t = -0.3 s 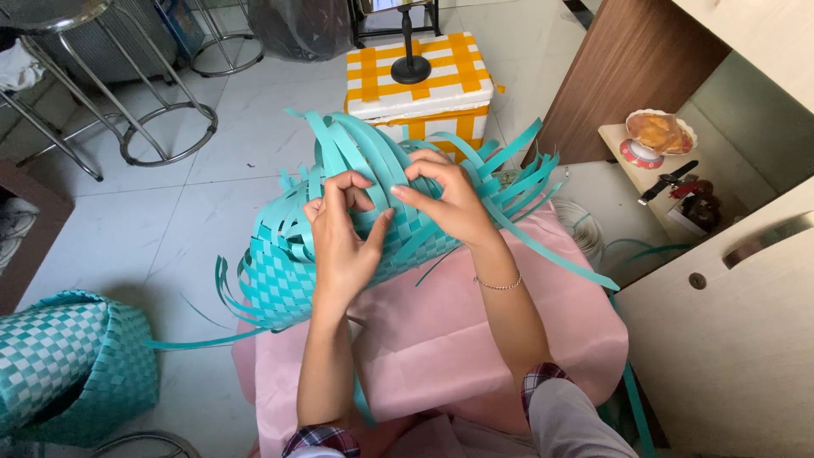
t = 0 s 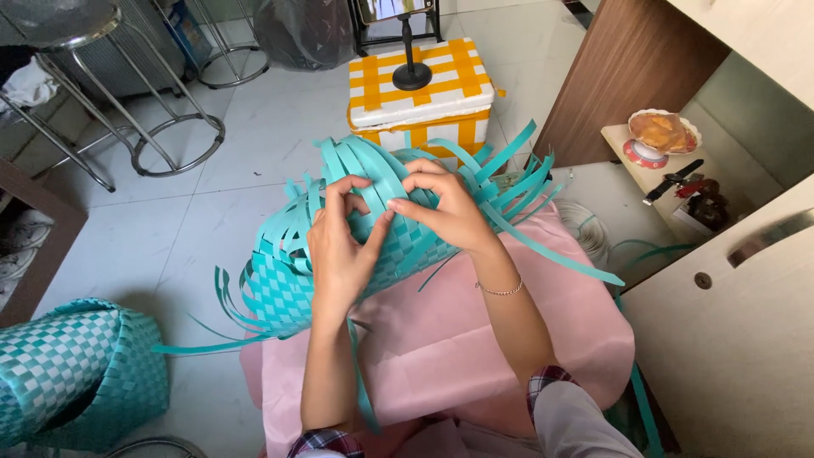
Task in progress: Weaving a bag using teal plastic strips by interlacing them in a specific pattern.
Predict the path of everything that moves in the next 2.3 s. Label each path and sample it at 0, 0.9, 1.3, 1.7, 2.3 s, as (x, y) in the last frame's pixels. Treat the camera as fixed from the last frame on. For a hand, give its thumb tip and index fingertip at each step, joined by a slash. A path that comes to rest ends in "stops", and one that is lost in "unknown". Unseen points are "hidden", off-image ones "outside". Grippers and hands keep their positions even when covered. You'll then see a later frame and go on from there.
left hand: (388, 217)/(363, 185) (377, 210)/(372, 185) (391, 227)/(378, 198) (391, 207)/(376, 193) (397, 214)/(377, 186)
right hand: (394, 202)/(408, 206) (391, 193)/(404, 195) (397, 199)/(406, 193) (412, 203)/(410, 209) (418, 211)/(412, 184)

